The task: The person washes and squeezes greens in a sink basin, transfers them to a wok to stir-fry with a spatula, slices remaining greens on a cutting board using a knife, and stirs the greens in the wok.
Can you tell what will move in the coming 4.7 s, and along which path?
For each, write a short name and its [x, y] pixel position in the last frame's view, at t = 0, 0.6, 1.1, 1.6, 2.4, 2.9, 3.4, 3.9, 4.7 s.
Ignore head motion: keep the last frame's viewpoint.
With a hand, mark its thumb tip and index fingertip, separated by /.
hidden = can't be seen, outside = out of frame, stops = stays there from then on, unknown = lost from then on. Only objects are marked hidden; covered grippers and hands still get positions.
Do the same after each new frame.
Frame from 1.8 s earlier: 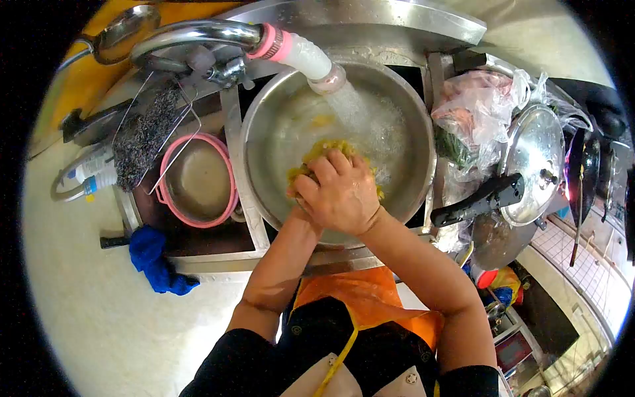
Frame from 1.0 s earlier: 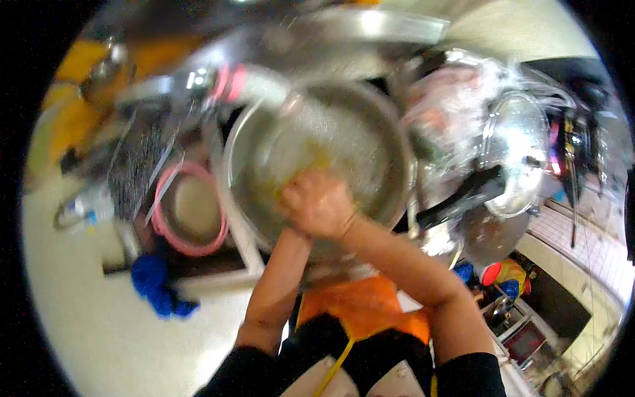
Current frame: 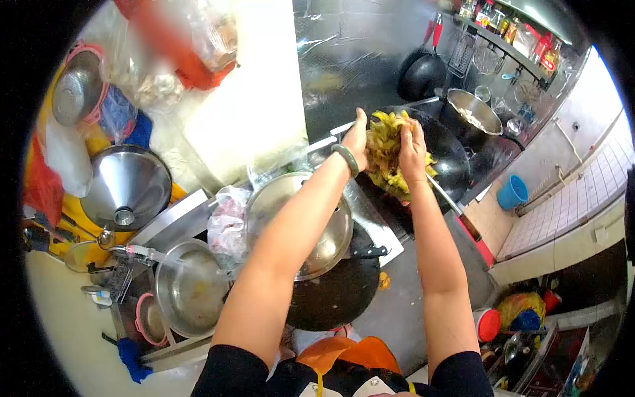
bunch of chopped yellow-green pickled greens: [385, 141] [404, 161] stops
long metal spatula: [446, 198] [441, 187] [463, 194] [450, 205] [449, 202] [470, 217] [438, 202] [394, 211] [409, 232]
left hand: [366, 108]/[381, 123] [233, 214]/[234, 207] [200, 295]/[191, 292] [215, 284]/[211, 280] [220, 219]/[220, 211] [368, 166]/[370, 158] [178, 301]/[174, 290] [196, 270]/[200, 271] [144, 252]/[145, 256]
right hand: [400, 127]/[399, 121] [452, 220]/[455, 213] [473, 226]/[471, 225] [459, 247]/[454, 254] [461, 257]/[453, 262] [477, 286]/[476, 276] [432, 280]/[432, 273] [382, 286]/[381, 293] [394, 314]/[399, 310]

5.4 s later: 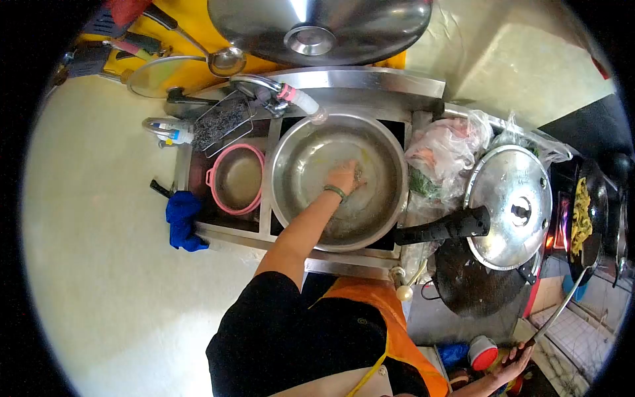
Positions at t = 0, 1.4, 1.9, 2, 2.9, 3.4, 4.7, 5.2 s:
long metal spatula: [562, 306] [557, 325] [578, 320] [581, 315] [593, 273] [604, 286] [608, 276] [604, 288]
left hand: [363, 180]/[353, 164] [317, 208]/[318, 204] [494, 144]/[487, 136] [588, 208]/[588, 200] [525, 301]/[531, 294] [461, 310]/[466, 303] [490, 339]/[490, 334] [492, 332]/[492, 327]
right hand: [530, 350]/[533, 342] [520, 364]/[524, 358] [545, 358]/[550, 349] [551, 353]/[556, 345] [586, 305]/[590, 291] [599, 312]/[602, 299] [606, 301]/[609, 288] [605, 306]/[608, 294]

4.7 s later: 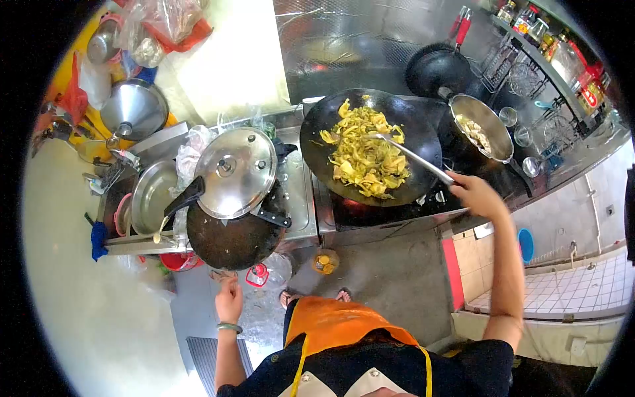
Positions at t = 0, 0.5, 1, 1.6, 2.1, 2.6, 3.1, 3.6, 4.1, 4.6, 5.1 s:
bunch of chopped yellow-green pickled greens: [365, 151] [366, 150] [365, 152] [358, 140] [359, 135] [353, 147] [360, 138] [358, 150] [366, 150] [365, 151] [361, 149]
long metal spatula: [413, 157] [409, 169] [419, 157] [426, 149] [405, 133] [418, 178] [424, 147] [405, 152] [393, 172] [425, 184] [404, 182]
left hand: [241, 286]/[236, 278] [255, 285]/[251, 278] [246, 295]/[244, 290] [257, 326]/[254, 323] [255, 327]/[254, 325] [262, 335]/[262, 334] [289, 353]/[287, 354] [275, 337]/[275, 337] [273, 335]/[272, 336] [269, 319]/[269, 319] [268, 328]/[268, 329]
right hand: [454, 188]/[446, 170] [449, 192]/[440, 176] [473, 177]/[472, 162] [468, 128]/[471, 126] [440, 151]/[452, 146] [460, 185]/[475, 187] [458, 171]/[467, 170] [440, 186]/[437, 166] [440, 204]/[432, 181] [455, 222]/[454, 200] [458, 160]/[442, 157]

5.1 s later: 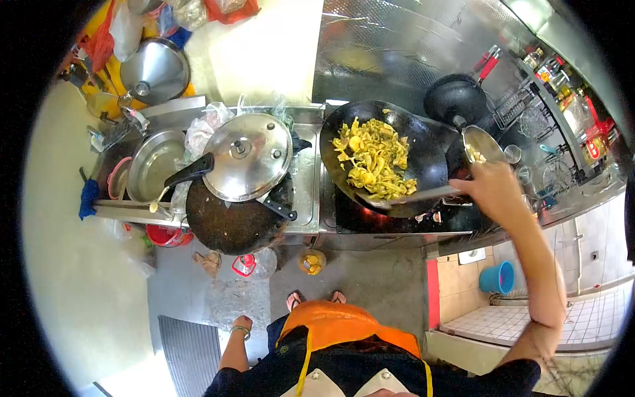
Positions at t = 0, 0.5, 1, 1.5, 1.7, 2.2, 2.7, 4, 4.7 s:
bunch of chopped yellow-green pickled greens: [376, 159] [372, 159] [374, 171] [371, 160] [374, 160] [375, 166] [368, 168] [393, 161] [374, 151]
long metal spatula: [422, 196] [374, 148] [437, 200] [426, 194] [407, 177] [393, 133] [428, 159] [453, 184] [434, 176]
left hand: [249, 319]/[248, 320] [247, 328]/[246, 328] [245, 323]/[244, 324] [247, 308]/[247, 309] [247, 321]/[246, 322] [250, 318]/[250, 319] [246, 332]/[244, 334] [247, 312]/[244, 312] [254, 330]/[253, 332]
right hand: [473, 185]/[458, 180] [416, 160]/[408, 144] [468, 231]/[465, 216] [455, 220]/[450, 207] [436, 204]/[435, 193] [421, 145]/[425, 142] [459, 177]/[457, 183] [497, 196]/[492, 178] [460, 184]/[467, 184]

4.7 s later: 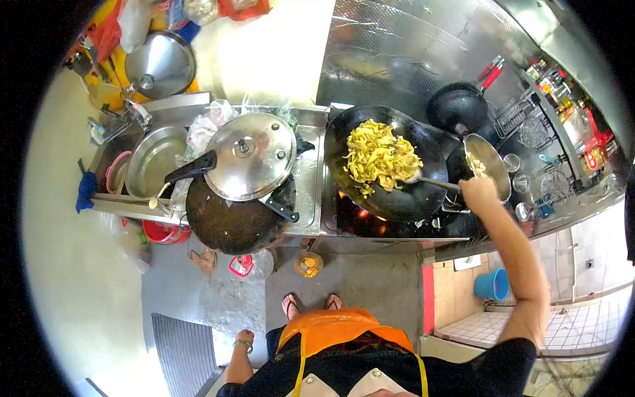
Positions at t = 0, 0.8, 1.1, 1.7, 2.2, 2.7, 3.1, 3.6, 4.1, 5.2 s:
bunch of chopped yellow-green pickled greens: [380, 156] [366, 158] [370, 152] [378, 159] [375, 158] [378, 156] [378, 156] [385, 160] [388, 159] [368, 159]
long metal spatula: [437, 183] [429, 198] [417, 185] [444, 163] [418, 187] [435, 157] [429, 163] [420, 194] [423, 206] [415, 211]
left hand: [250, 332]/[249, 333] [249, 325]/[249, 326] [246, 323]/[244, 323] [253, 314]/[251, 314] [251, 332]/[251, 334] [252, 314]/[251, 316] [248, 329]/[248, 330] [256, 311]/[254, 311] [257, 311]/[255, 311] [245, 325]/[246, 327]
right hand: [462, 191]/[469, 191] [459, 211]/[469, 216] [436, 206]/[442, 216] [476, 201]/[483, 199] [443, 212]/[441, 218] [464, 196]/[469, 191] [449, 207]/[453, 194] [455, 241]/[454, 222] [442, 256]/[444, 228] [387, 150]/[388, 145]

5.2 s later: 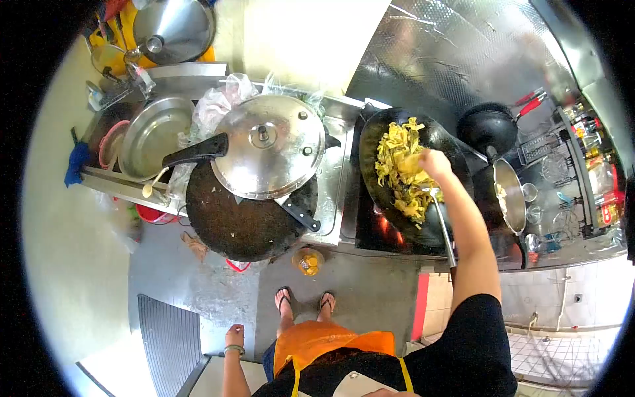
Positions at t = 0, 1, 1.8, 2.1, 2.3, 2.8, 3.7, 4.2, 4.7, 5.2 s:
black-handled kitchen knife: [289, 206] [296, 214] [309, 240] [256, 245] [267, 222] [231, 226] [232, 227] [277, 253] [250, 225] [285, 242]
large pickled green leaf: [411, 165] [234, 231] [221, 227] [220, 231] [219, 227] [217, 221] stops
left hand: [242, 327]/[242, 329] [216, 257]/[215, 250] [203, 217]/[205, 211] [198, 233]/[199, 226] [196, 232]/[196, 224] [209, 242]/[208, 229] [201, 240]/[201, 232] [199, 239]/[199, 231] [210, 236]/[207, 227] [206, 237]/[203, 229]
right hand: [421, 163]/[422, 157] [278, 202]/[283, 194] [334, 274]/[334, 255] [280, 276]/[277, 264] [283, 258]/[286, 246] [247, 249]/[250, 239] [247, 245]/[251, 240] [303, 278]/[307, 271] [269, 248]/[274, 239] [309, 270]/[314, 262]

